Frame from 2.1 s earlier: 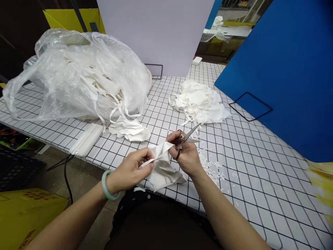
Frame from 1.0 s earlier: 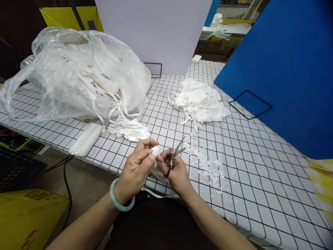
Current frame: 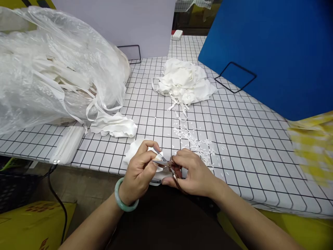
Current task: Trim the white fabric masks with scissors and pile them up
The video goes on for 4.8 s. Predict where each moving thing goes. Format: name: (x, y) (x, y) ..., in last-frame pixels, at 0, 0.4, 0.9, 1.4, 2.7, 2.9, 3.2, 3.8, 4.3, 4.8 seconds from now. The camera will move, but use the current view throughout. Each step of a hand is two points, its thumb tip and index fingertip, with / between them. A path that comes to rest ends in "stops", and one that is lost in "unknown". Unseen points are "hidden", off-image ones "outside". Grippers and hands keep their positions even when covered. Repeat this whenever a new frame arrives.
metal scissors: (169, 165) (169, 165) (184, 167) (203, 154) (171, 167) (171, 166) (201, 146) (176, 133) (167, 110) (155, 108)
white fabric mask: (146, 158) (145, 158) (152, 153) (160, 165) (153, 162) (154, 162) (146, 163) (148, 130) (181, 61) hidden
left hand: (157, 158)/(159, 173) (160, 160)/(166, 170) (179, 159)/(182, 169) (161, 155)/(162, 167) (164, 165)/(167, 178) (167, 165)/(170, 176) (133, 153)/(134, 165) (158, 125)/(159, 112) (145, 122)/(150, 118) (94, 117)/(96, 106)
right hand: (159, 179)/(178, 177) (160, 178)/(180, 177) (175, 174)/(195, 181) (193, 161)/(203, 164) (164, 180)/(183, 177) (162, 178)/(183, 177) (183, 155)/(193, 153) (156, 129)/(160, 129) (163, 115)/(171, 116) (139, 121)/(145, 117)

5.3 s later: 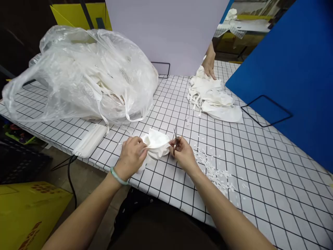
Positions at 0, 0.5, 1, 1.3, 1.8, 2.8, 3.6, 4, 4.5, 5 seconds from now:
metal scissors: (175, 142) (172, 149) (165, 154) (183, 148) (174, 150) (187, 178) (195, 183) (250, 193) (186, 152) (193, 154)
white fabric mask: (156, 144) (154, 145) (156, 143) (161, 150) (167, 151) (174, 153) (173, 155) (180, 157) (168, 161) (168, 161)
left hand: (148, 149)/(148, 150) (152, 154)/(151, 152) (154, 148)/(152, 153) (157, 157)/(156, 163) (165, 155)/(171, 164) (176, 167)/(180, 179) (190, 173)/(192, 185) (204, 185)/(200, 194) (154, 154)/(153, 159) (175, 141)/(173, 145)
right hand: (168, 146)/(172, 142) (163, 154)/(166, 149) (159, 157)/(164, 151) (179, 158)/(180, 150) (159, 161)/(167, 157) (177, 188)/(194, 191) (186, 189)/(203, 199) (231, 188)/(228, 191) (185, 159)/(187, 157) (181, 154)/(184, 150)

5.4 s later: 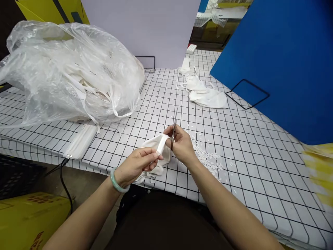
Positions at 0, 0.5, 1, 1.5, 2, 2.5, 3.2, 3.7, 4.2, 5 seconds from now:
metal scissors: (173, 132) (174, 148) (173, 165) (173, 164) (185, 170) (170, 159) (194, 100) (118, 115) (148, 154) (151, 154)
white fabric mask: (157, 153) (157, 157) (163, 154) (162, 152) (159, 154) (155, 158) (203, 83) hidden hidden hidden
left hand: (160, 153)/(162, 159) (154, 145)/(161, 153) (164, 154)/(167, 165) (166, 156)/(170, 165) (184, 160)/(186, 169) (148, 169)/(149, 154) (169, 116)/(174, 109) (96, 102)/(97, 102) (134, 131)/(137, 129) (71, 92)/(62, 75)
right hand: (163, 140)/(165, 135) (159, 160)/(164, 157) (163, 175)/(178, 175) (163, 174)/(178, 176) (175, 174)/(193, 184) (166, 172)/(170, 155) (186, 102)/(193, 104) (112, 118)/(112, 115) (146, 146)/(147, 153) (73, 86)/(72, 82)

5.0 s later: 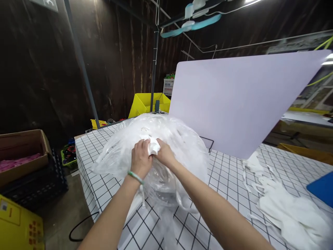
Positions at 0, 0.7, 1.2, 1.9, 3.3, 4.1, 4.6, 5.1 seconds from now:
bunch of white fabric masks: (153, 146) (199, 216) (186, 231) (178, 235) stops
left hand: (148, 154)/(150, 142) (190, 217)/(197, 194) outside (219, 179)/(237, 198) unknown
right hand: (152, 150)/(152, 147) (206, 212)/(203, 202) (226, 238)/(228, 235) unknown

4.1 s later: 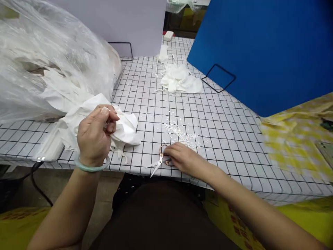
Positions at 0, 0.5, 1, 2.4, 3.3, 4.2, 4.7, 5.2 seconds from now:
metal scissors: (161, 160) (174, 145) (167, 144) (170, 158) (179, 159) (215, 144) (180, 153) (173, 123)
bunch of white fabric masks: (78, 125) (78, 125) (78, 125) (78, 125) (78, 125) (86, 129) (88, 129) (91, 130)
white fabric mask: (123, 129) (129, 130) (137, 129) (138, 131) (144, 134) (151, 142) (147, 147) (148, 140)
left hand: (110, 107)/(118, 119) (150, 136)/(154, 146) (162, 135)/(170, 149) (165, 144)/(169, 157) (178, 144)/(178, 156) (117, 133)/(122, 121) (132, 129)/(132, 135) (149, 146)/(153, 153)
right hand: (171, 154)/(163, 154) (179, 145)/(175, 141) (161, 148)/(165, 140) (166, 163)/(179, 163) (177, 159)/(189, 167) (186, 151)/(194, 147) (158, 158)/(166, 147) (156, 131)/(163, 124)

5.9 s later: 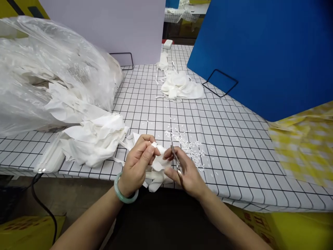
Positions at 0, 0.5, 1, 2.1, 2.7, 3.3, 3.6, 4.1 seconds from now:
metal scissors: (174, 154) (177, 167) (177, 167) (173, 175) (190, 64) (120, 129) (161, 124) (166, 137)
white fabric mask: (155, 161) (146, 155) (147, 154) (148, 159) (172, 72) (167, 83) stops
white fabric mask: hidden hidden hidden hidden hidden (103, 132) (128, 140) (134, 151)
left hand: (154, 146)/(160, 156) (165, 155)/(169, 168) (168, 159)/(173, 170) (133, 157)/(131, 151) (176, 65)/(179, 53) (109, 143)/(105, 134) (144, 158)/(154, 153) (121, 129)/(123, 131)
right hand: (159, 169)/(164, 159) (168, 176)/(185, 177) (167, 177)/(185, 178) (168, 176)/(168, 165) (176, 75)/(182, 68) (120, 136)/(121, 128) (147, 132)/(153, 126) (152, 144)/(159, 137)

